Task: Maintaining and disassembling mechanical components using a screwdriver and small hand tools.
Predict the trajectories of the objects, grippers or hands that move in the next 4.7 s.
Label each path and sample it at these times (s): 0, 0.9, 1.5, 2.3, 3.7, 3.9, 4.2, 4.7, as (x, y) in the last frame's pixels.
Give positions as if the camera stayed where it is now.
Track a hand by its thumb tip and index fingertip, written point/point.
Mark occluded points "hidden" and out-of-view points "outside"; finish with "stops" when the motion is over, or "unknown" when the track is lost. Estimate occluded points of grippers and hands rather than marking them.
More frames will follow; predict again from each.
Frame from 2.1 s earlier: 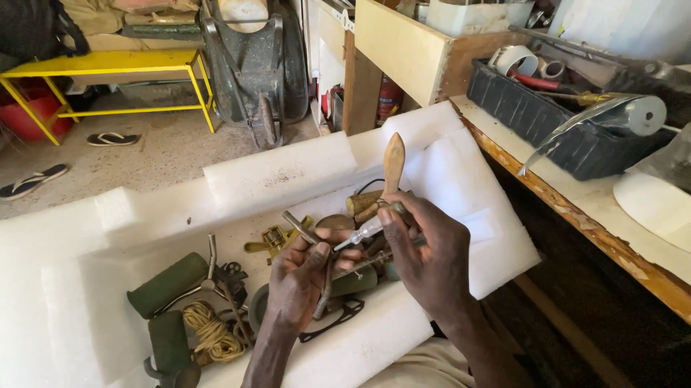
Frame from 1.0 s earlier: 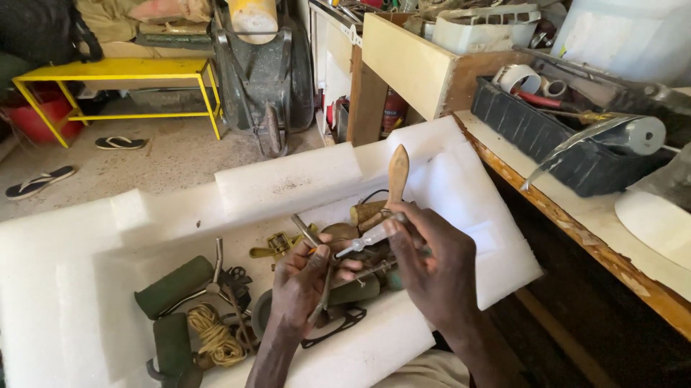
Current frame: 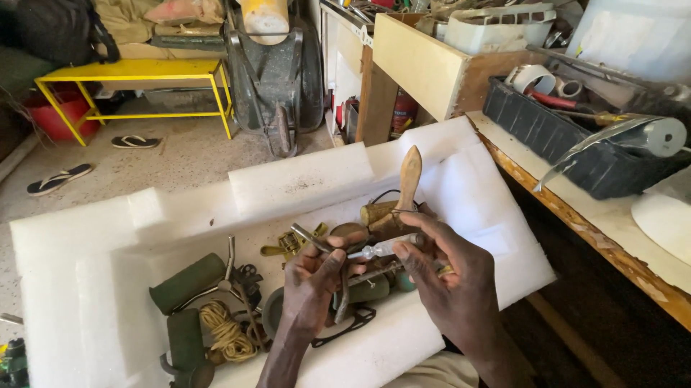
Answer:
clear-handled screwdriver: (383, 248) (357, 230) (337, 226) (342, 239) (354, 239) (349, 233) (356, 241) (352, 245)
right hand: (398, 254)/(400, 219) (359, 219)/(367, 197) (321, 191)/(334, 195) (342, 240)/(328, 228) (357, 254)/(342, 229) (341, 232)/(355, 224) (360, 260)/(341, 233) (362, 254)/(347, 232)

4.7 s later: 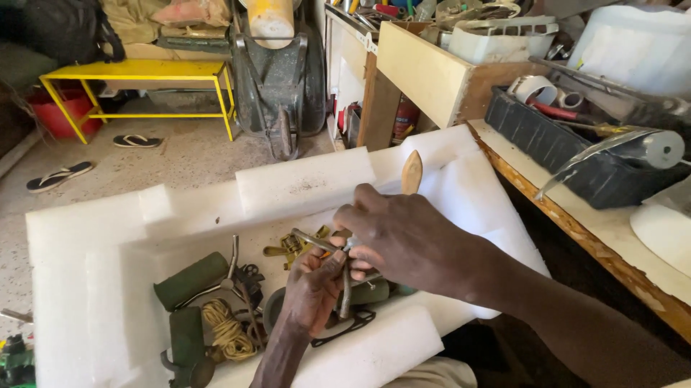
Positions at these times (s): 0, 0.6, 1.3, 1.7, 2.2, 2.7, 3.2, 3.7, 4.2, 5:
clear-handled screwdriver: (351, 242) (352, 244) (353, 245) hidden hidden hidden hidden hidden (378, 226) (381, 260)
three-armed metal sprinkler head: (342, 253) (340, 253) (340, 252) (342, 252) (341, 252) (342, 253) (341, 250) (343, 253) (342, 250) (317, 245)
left hand: (343, 258)/(351, 245) (339, 253)/(350, 243) (341, 254)/(349, 246) (341, 252)/(351, 243) (341, 252)/(351, 243) (341, 252)/(350, 246) (340, 251)/(348, 243) (343, 253)/(356, 248) (342, 252)/(351, 243) (323, 246)/(327, 242)
right hand: (360, 252)/(346, 230) (363, 234)/(343, 221) (341, 241)/(361, 212) (365, 237)/(348, 222) (355, 242)/(347, 228) (349, 246)/(344, 224) (353, 244)/(355, 230) (345, 246)/(355, 228) (364, 232)/(373, 220) (387, 273)/(383, 264)

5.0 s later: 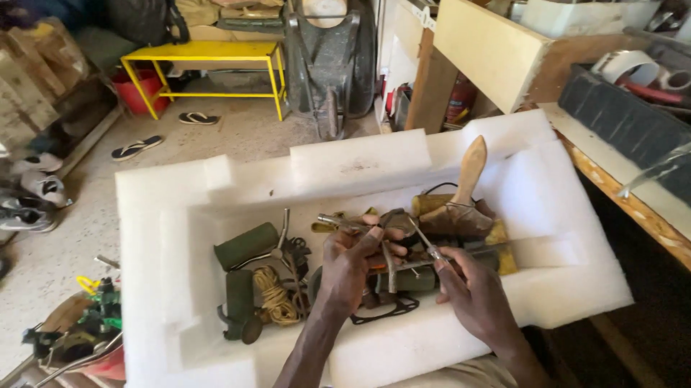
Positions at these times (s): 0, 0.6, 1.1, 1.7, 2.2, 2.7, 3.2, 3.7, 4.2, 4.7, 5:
clear-handled screwdriver: (434, 251) (431, 260) (425, 253) (426, 257) (436, 274) (442, 273) stops
three-armed metal sprinkler head: (373, 230) (116, 221) (17, 295) hidden hidden hidden hidden hidden hidden hidden hidden
yellow impact sprinkler: (336, 222) (336, 222) (336, 222) (336, 222) (336, 222) (336, 222) (336, 222) (336, 222) (336, 222) (373, 229) (372, 227)
hacksaw blade: (416, 264) (416, 264) (416, 264) (416, 264) (416, 264) (416, 264) (422, 271) (438, 242) (436, 225) (469, 253) (469, 253)
left hand: (378, 231)/(383, 227) (144, 210)/(142, 195) (62, 287)/(51, 295) (69, 263)/(65, 251) (305, 239)/(307, 218) (318, 273)/(309, 247) (354, 282)/(360, 276) (344, 239)/(353, 234) (375, 218)/(368, 199) (380, 218)/(365, 215) (383, 216)/(366, 208)
right hand: (440, 265)/(435, 256) (435, 276)/(432, 265) (431, 265)/(431, 259) (430, 271)/(431, 260) (442, 292)/(439, 277) (447, 291)/(444, 277) (447, 290)/(446, 277) (447, 290)/(446, 274) (454, 287)/(450, 278) stops

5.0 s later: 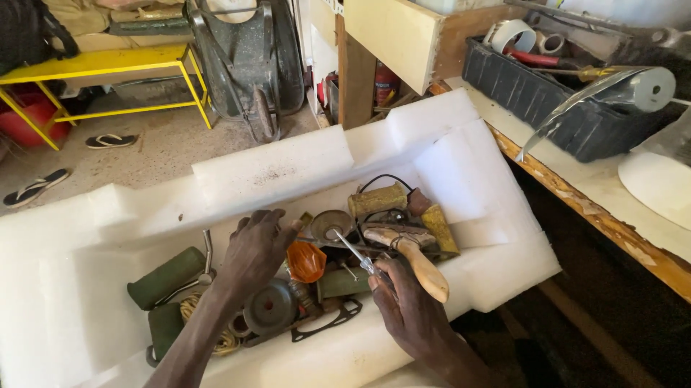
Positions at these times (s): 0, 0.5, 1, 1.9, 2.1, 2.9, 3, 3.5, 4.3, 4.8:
clear-handled screwdriver: (367, 264) (368, 266) (366, 262) (374, 255) (378, 259) (381, 256) (381, 253) (371, 253) (394, 241) (391, 237)
yellow impact sprinkler: (289, 235) (252, 271) (278, 264) (308, 221) (316, 236) (332, 229) (333, 218) (323, 212) (324, 231) (339, 232)
wooden-handled paintbrush: (408, 249) (408, 249) (408, 249) (408, 249) (408, 249) (408, 249) (408, 249) (408, 249) (445, 280) (412, 242)
orange plastic cone: (306, 262) (294, 285) (307, 316) (280, 317) stops
left hand: (296, 222)/(283, 214) (241, 230)/(250, 259) (268, 259)/(261, 241) (321, 217)/(326, 212) (337, 243)/(335, 229) (353, 242)/(343, 215) (354, 231)/(348, 211) (342, 217)/(335, 204) (339, 228)/(348, 230) (353, 236)/(355, 228)
right hand: (375, 282)/(374, 270) (375, 284)/(373, 272) (373, 282)/(373, 273) (380, 277)/(377, 272) (383, 277)/(378, 272) (385, 273)/(379, 266) (386, 273)/(380, 264) (375, 272)/(381, 278) (391, 257)/(369, 258) (390, 255)/(378, 254)

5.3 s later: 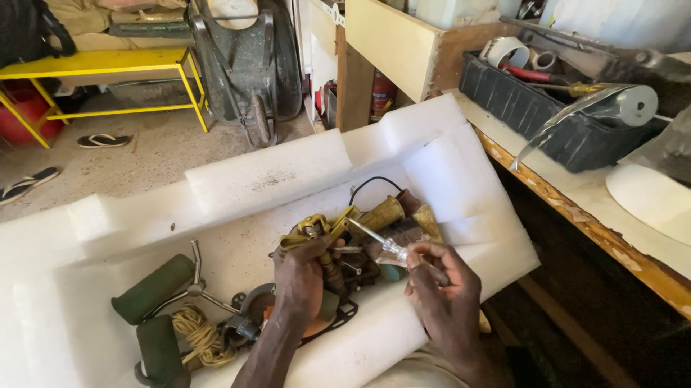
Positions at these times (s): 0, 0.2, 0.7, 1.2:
clear-handled screwdriver: (395, 249) (394, 255) (391, 254) (383, 257)
left hand: (328, 242)/(326, 252) (327, 241)/(323, 248) (332, 242)/(336, 223) (335, 243)/(337, 222)
right hand: (408, 263)/(405, 254) (405, 269)/(407, 254) (400, 271)/(399, 253) (397, 285)/(388, 261)

